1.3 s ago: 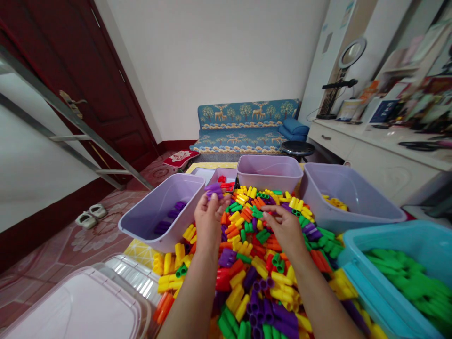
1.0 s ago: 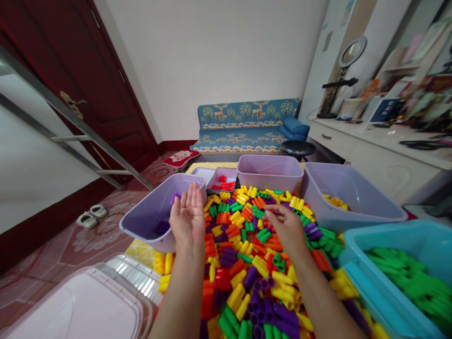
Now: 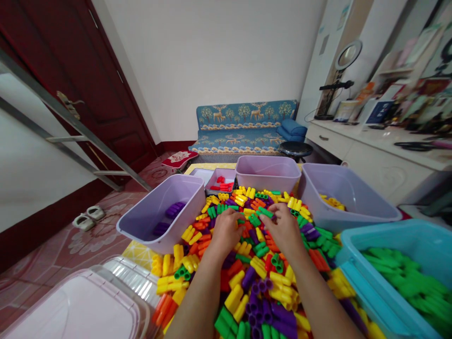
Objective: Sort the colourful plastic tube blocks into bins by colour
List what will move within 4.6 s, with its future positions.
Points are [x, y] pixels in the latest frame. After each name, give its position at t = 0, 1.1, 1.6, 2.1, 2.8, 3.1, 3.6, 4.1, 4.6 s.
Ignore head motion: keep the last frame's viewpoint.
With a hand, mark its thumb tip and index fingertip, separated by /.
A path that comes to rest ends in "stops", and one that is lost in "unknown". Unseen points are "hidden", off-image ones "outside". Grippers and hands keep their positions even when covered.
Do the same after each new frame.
green tube block: [265, 214] [404, 226] hidden hidden hidden hidden hidden hidden hidden
green tube block: hidden hidden [249, 222] [249, 222] [254, 219] [259, 216] [393, 208] hidden hidden
orange tube block: hidden hidden hidden hidden [241, 222] [239, 220] [245, 219] [249, 216] [247, 215]
left hand: [243, 227]/[246, 219] [241, 226]/[245, 213] [238, 230]/[247, 215] [231, 217]/[222, 205] [248, 228]/[253, 207] [247, 223]/[251, 209] [241, 228]/[255, 213] [231, 203]/[238, 198] [215, 199]/[232, 194]
right hand: [262, 214]/[267, 210] [427, 245]/[421, 205] [362, 210]/[351, 194] [263, 225]/[264, 209] [255, 225]/[251, 208] [263, 214]/[265, 209] [390, 212]/[378, 206] [296, 199]/[290, 199] [250, 219]/[247, 212]

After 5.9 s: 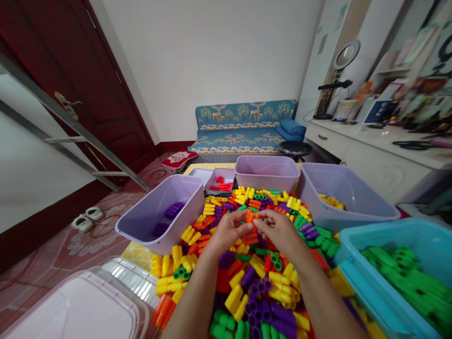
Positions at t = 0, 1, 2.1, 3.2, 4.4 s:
left hand: [258, 226]/[259, 215] [240, 248]/[237, 223] [250, 229]/[252, 217] [254, 225]/[252, 212] [249, 243]/[248, 223]
right hand: [254, 221]/[254, 219] [279, 230]/[279, 223] [259, 221]/[257, 219] [264, 219]/[261, 213] [255, 241]/[255, 237]

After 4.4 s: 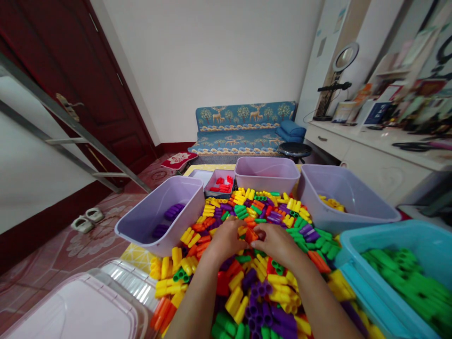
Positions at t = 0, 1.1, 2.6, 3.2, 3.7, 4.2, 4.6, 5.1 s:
orange tube block: [251, 235] [259, 244] hidden hidden hidden hidden hidden hidden
green tube block: hidden hidden [254, 223] [447, 234] hidden hidden hidden hidden
purple tube block: hidden hidden hidden hidden [272, 221] [264, 218] [256, 216] [251, 215]
left hand: [249, 245]/[248, 224] [257, 234]/[254, 236] [252, 227]/[253, 212] [265, 244]/[268, 228] [250, 236]/[246, 216] [253, 238]/[255, 212] [259, 230]/[254, 208] [255, 219]/[252, 211]
right hand: [255, 243]/[255, 239] [264, 242]/[261, 245] [255, 225]/[253, 220] [423, 223]/[410, 205] [269, 224]/[274, 209] unknown

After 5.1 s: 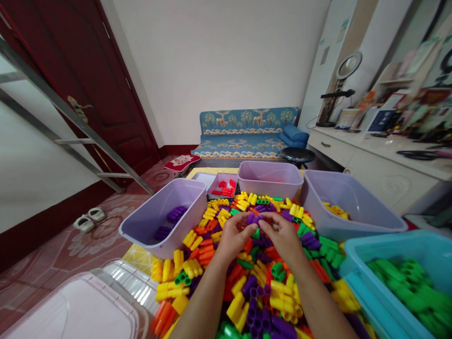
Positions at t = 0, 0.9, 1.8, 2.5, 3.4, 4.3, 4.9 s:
left hand: [258, 224]/[255, 216] [239, 222]/[237, 210] [252, 220]/[255, 213] [255, 222]/[256, 218] [250, 223]/[248, 218] [250, 240]/[255, 220] [246, 237]/[254, 226]
right hand: [260, 221]/[258, 217] [265, 225]/[263, 223] [254, 227]/[255, 213] [252, 230]/[252, 221] [271, 239]/[266, 228] [262, 246]/[253, 225] [259, 233]/[253, 232]

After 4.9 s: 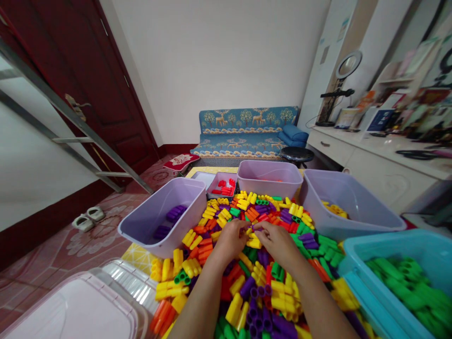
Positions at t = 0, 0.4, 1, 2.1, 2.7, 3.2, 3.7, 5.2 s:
yellow tube block: [249, 232] [294, 201] hidden hidden hidden hidden hidden hidden
yellow tube block: hidden hidden hidden [260, 222] [335, 204] [440, 323] stops
green tube block: hidden hidden hidden hidden hidden [255, 239] [261, 234] [256, 225]
left hand: [246, 236]/[254, 225] [246, 233]/[252, 223] [245, 230]/[250, 222] [254, 228]/[256, 224] [248, 227]/[249, 220] [241, 249]/[239, 229] [253, 244]/[257, 218] [251, 225]/[258, 216]
right hand: [258, 232]/[253, 231] [301, 205]/[301, 202] [329, 209]/[332, 203] [259, 227]/[259, 217] [322, 204]/[313, 202] [291, 241]/[288, 231] [266, 241]/[260, 224] [257, 232]/[254, 218]

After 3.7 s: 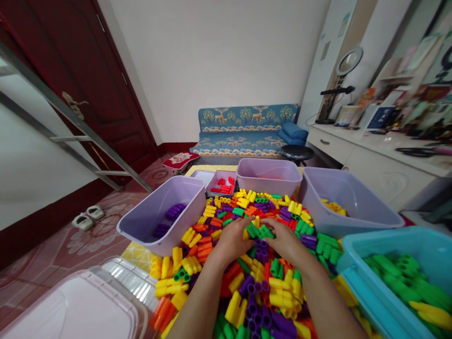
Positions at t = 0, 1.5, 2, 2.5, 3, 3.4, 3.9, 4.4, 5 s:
yellow tube block: [431, 315] [431, 315] [431, 315] [432, 310] [349, 234] [307, 194] hidden hidden hidden
green tube block: [260, 232] [255, 223] hidden hidden hidden hidden hidden hidden hidden
left hand: [252, 242]/[256, 216] [250, 223]/[257, 214] [270, 250]/[278, 236] [268, 255]/[272, 239] [267, 252]/[271, 238] [253, 246]/[255, 230] [245, 238]/[246, 223] [249, 240]/[251, 226] [245, 235]/[250, 225]
right hand: [265, 239]/[259, 222] [256, 229]/[253, 216] [295, 236]/[290, 232] [447, 318]/[420, 300] [353, 233]/[347, 230] [309, 205]/[307, 201] outside/[262, 335] [268, 258]/[259, 242] outside

